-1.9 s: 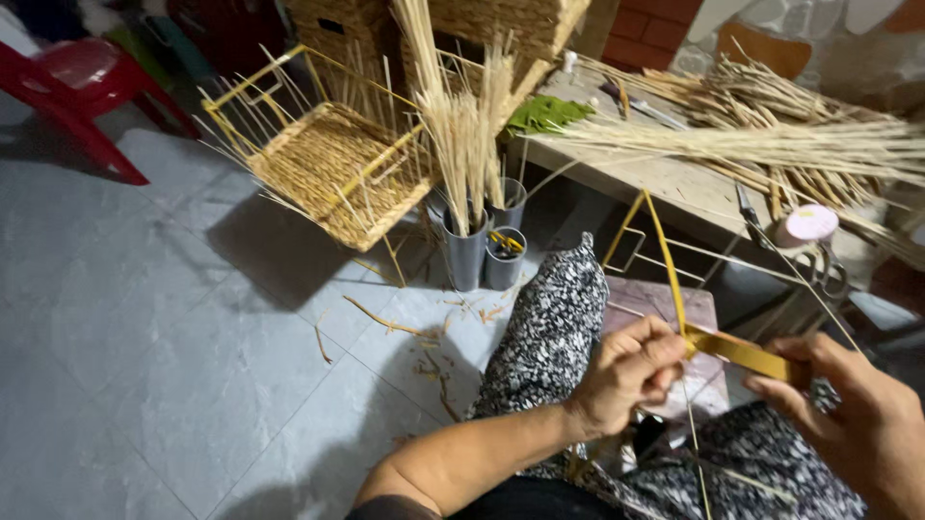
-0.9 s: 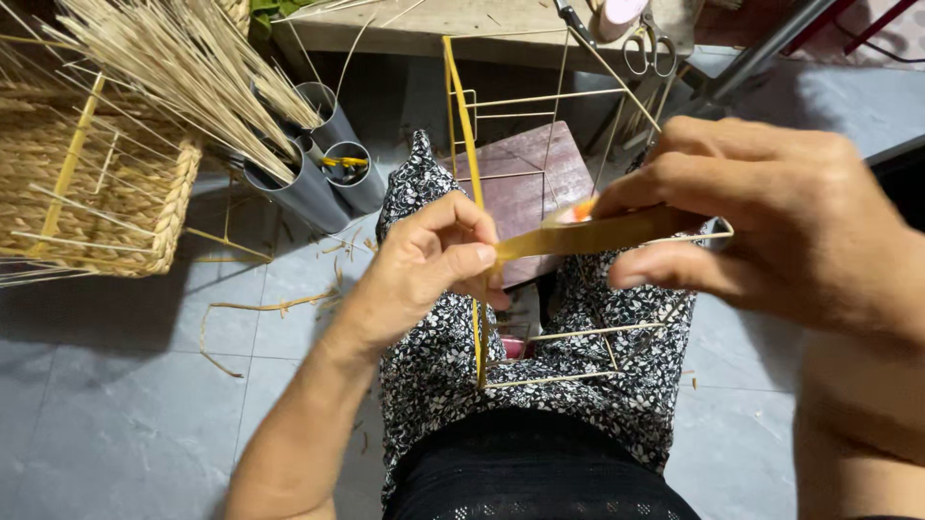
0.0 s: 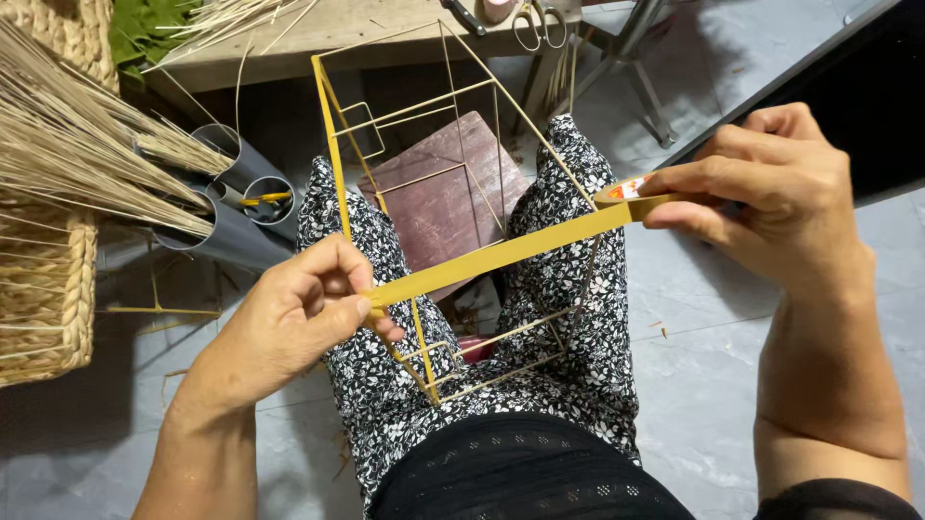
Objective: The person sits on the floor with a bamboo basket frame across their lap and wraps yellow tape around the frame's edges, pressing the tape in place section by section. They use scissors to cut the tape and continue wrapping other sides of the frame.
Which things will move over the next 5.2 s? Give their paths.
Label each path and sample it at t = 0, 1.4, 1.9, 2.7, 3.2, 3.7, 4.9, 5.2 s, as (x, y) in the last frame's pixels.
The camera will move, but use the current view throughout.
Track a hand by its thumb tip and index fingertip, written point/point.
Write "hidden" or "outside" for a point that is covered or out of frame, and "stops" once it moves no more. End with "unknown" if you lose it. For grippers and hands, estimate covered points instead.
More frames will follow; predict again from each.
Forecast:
box-shaped wire basket frame: (455, 224) (458, 221) (465, 210) (480, 202) (421, 213) (420, 206) (472, 238) (475, 242)
roll of yellow tape: (647, 195) (584, 192) (577, 207) (629, 210) (570, 275) (590, 235) (681, 221) (716, 251)
left hand: (366, 306)/(366, 297) (423, 277)/(413, 256) (474, 254)/(457, 258) (612, 214)/(600, 191) (526, 212)/(511, 218) (370, 229)/(386, 247) (403, 318)/(370, 315) (395, 323)/(380, 317)
right hand: (648, 225)/(653, 178) (586, 214)/(593, 190) (601, 261)/(599, 231) (644, 237)/(627, 235) (595, 274)/(582, 261) (595, 271)/(610, 254) (664, 249)/(667, 216) (728, 277)/(721, 235)

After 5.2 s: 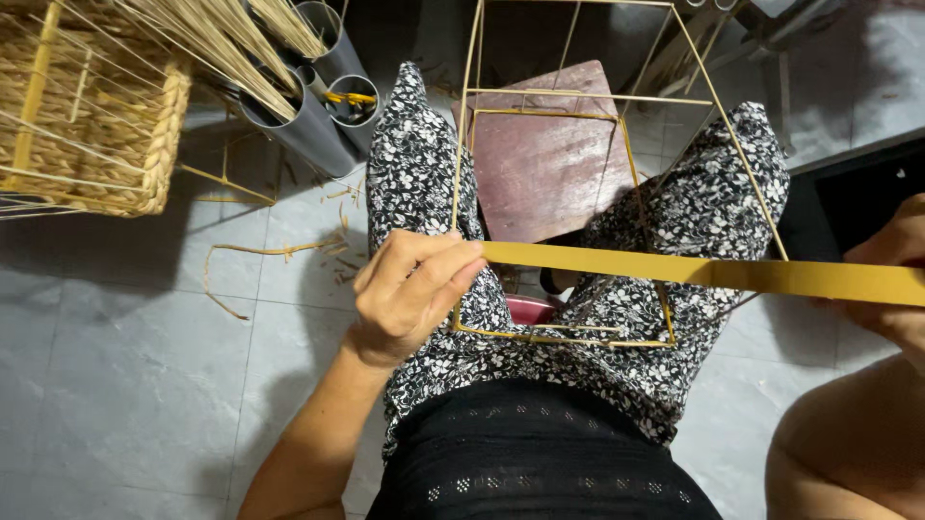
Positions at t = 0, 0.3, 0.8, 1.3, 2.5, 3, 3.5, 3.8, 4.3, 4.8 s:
box-shaped wire basket frame: (593, 195) (600, 194) (587, 188) (574, 193) (581, 190) (582, 183) (584, 183) (578, 181) (570, 174) (561, 170)
roll of yellow tape: (824, 282) (850, 322) (886, 314) (828, 278) (799, 268) (766, 242) (716, 251) (703, 248) (691, 241) (731, 278)
left hand: (477, 256)/(471, 245) (462, 261)/(461, 249) (437, 269)/(434, 262) (427, 265)/(418, 257) (445, 259)/(432, 250) (472, 252)/(478, 238) (561, 267)/(552, 260) (623, 260)/(660, 234) (720, 279)/(718, 261) (732, 290)/(716, 265)
right hand: (827, 312)/(838, 267) (859, 378)/(854, 311) (878, 365)/(888, 318) (801, 295)/(828, 277) (783, 276)/(802, 266) (752, 273)/(754, 258) (749, 265)/(756, 229) (743, 261)/(730, 238) (729, 260)/(717, 264) (712, 297)/(725, 280)

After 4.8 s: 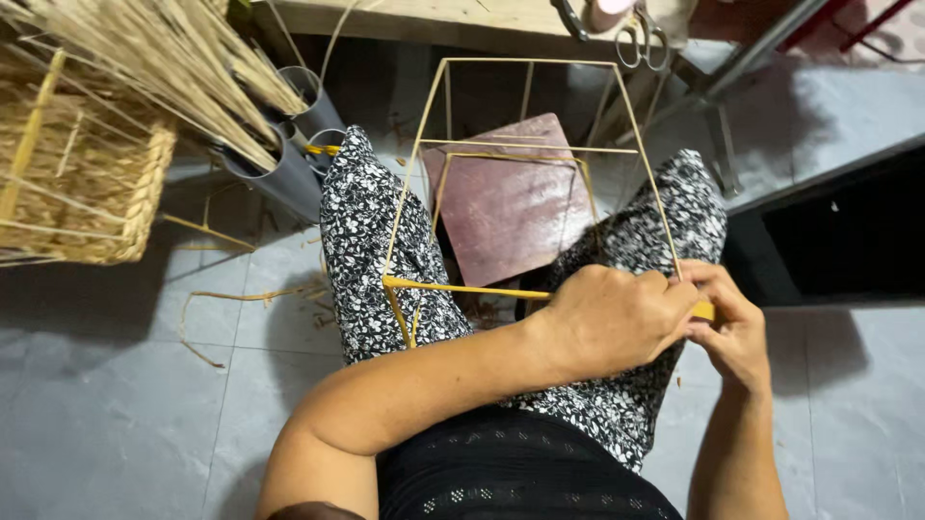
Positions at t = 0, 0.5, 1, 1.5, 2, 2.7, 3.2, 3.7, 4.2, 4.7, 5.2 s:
box-shaped wire basket frame: (528, 214) (527, 254) (561, 257) (554, 267) (544, 264) (524, 276) (500, 289) (488, 287) (503, 279) (514, 272) (515, 265)
roll of yellow tape: (691, 308) (678, 304) (573, 238) (501, 262) (566, 334) (855, 349) (857, 330) (786, 289) (785, 284) (762, 274) (755, 269)
left hand: (686, 318)/(670, 296) (645, 394)/(601, 361) (468, 249)/(474, 230) (402, 258)/(407, 240) (389, 321)/(387, 300) (350, 342)/(343, 336) (302, 345)/(301, 340) (278, 346)/(281, 341) (295, 343)/(293, 332) (323, 337)/(320, 324) (438, 323)/(443, 289)
right hand: (676, 326)/(686, 310) (655, 277)/(679, 222) (606, 223)/(618, 214) (511, 273)/(513, 240) (609, 430)/(583, 348) (909, 397)/(865, 367) (844, 346)/(874, 327) (777, 294)/(799, 289) (769, 285)/(787, 267) (791, 310)/(779, 293) (768, 293)/(778, 294)

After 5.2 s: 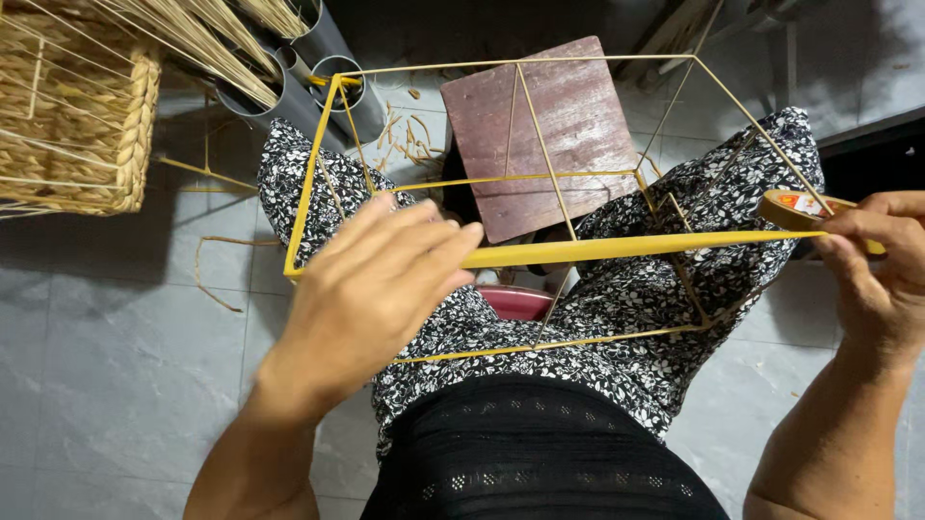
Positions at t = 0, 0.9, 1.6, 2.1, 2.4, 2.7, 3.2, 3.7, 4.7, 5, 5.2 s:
box-shaped wire basket frame: (542, 209) (564, 191) (576, 179) (583, 162) (587, 151) (575, 152) (550, 186) (652, 198) (587, 165) (588, 173) (583, 173)
roll of yellow tape: (812, 215) (802, 197) (799, 179) (798, 177) (812, 189) (828, 202) (858, 228) (799, 283) (535, 297) (709, 340) (820, 337)
left hand: (460, 277)/(465, 240) (569, 232)/(564, 231) (651, 193)/(655, 183) (767, 194)/(756, 175) (790, 187)/(779, 167) (860, 185)/(858, 164) (849, 266)/(867, 211) (729, 364)/(697, 302) (457, 277)/(461, 249) (453, 288)/(453, 266) (447, 288)/(441, 271)
right hand: (823, 243)/(835, 245) (839, 218)/(822, 218) (834, 188)/(809, 185) (830, 164)/(800, 158) (807, 149)/(794, 143) (826, 193)/(827, 182) (815, 236)/(835, 210) (780, 230)/(823, 228) (551, 342)/(571, 306) (747, 420)/(721, 332) (843, 411)/(820, 327)

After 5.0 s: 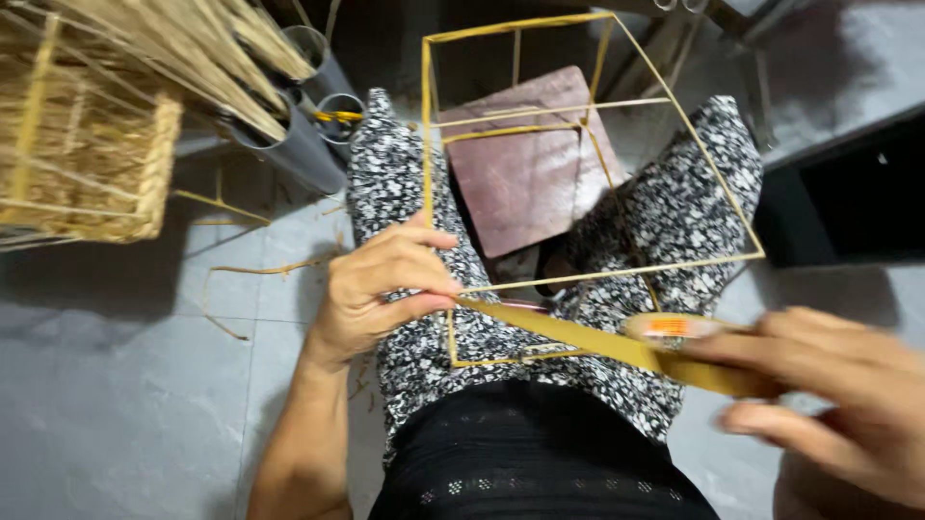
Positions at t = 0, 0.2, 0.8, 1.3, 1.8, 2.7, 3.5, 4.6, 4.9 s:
box-shaped wire basket frame: (571, 195) (567, 196) (554, 206) (561, 203) (563, 197) (562, 207) (561, 188) (564, 205) (578, 206)
roll of yellow tape: (701, 351) (813, 345) (789, 259) (756, 233) (707, 255) (677, 256) (692, 257) (697, 261) (663, 249)
left hand: (450, 307)/(449, 286) (445, 308)/(438, 292) (419, 308)/(408, 284) (426, 301)/(431, 291) (462, 301)/(452, 292) (549, 276)/(534, 275) (646, 275)/(633, 261) (654, 335)/(625, 313) (598, 296)/(568, 283)
right hand: (744, 428)/(712, 342) (843, 419)/(811, 335) (776, 276)/(798, 245) (736, 249)/(727, 243) (706, 269)/(726, 257) (684, 256)/(694, 246) (730, 274)/(743, 216) (694, 231)/(733, 199) (677, 233)/(708, 187)

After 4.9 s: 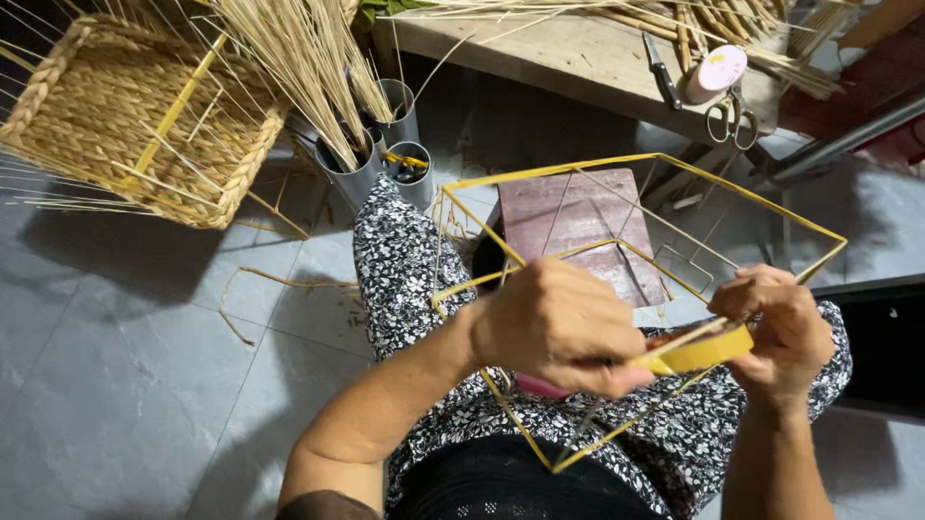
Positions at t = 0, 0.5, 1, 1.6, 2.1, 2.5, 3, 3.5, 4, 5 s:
box-shaped wire basket frame: (629, 289) (622, 274) (549, 275) (566, 271) (572, 278) (558, 279) (564, 278) (583, 274) (585, 270) (551, 256)
roll of yellow tape: (697, 347) (519, 277) (476, 277) (542, 320) (848, 345) (857, 327) (827, 312) (790, 312) (769, 298) (692, 277)
left hand: (645, 374)/(615, 356) (457, 247)/(468, 234) (390, 259)/(395, 248) (400, 269)/(400, 253) (402, 276)/(403, 267) (391, 275)/(390, 269) (400, 272)/(394, 263) (411, 269)/(413, 262) (459, 263)/(466, 245) (494, 241)/(500, 233)
right hand: (713, 334)/(746, 299) (540, 294)/(566, 273) (484, 290)/(509, 270) (522, 367)/(530, 294) (852, 366)/(869, 326) (826, 330)/(864, 324) (794, 304)/(820, 304) (781, 315)/(789, 303) (764, 298)/(777, 299) (683, 265)/(690, 256)

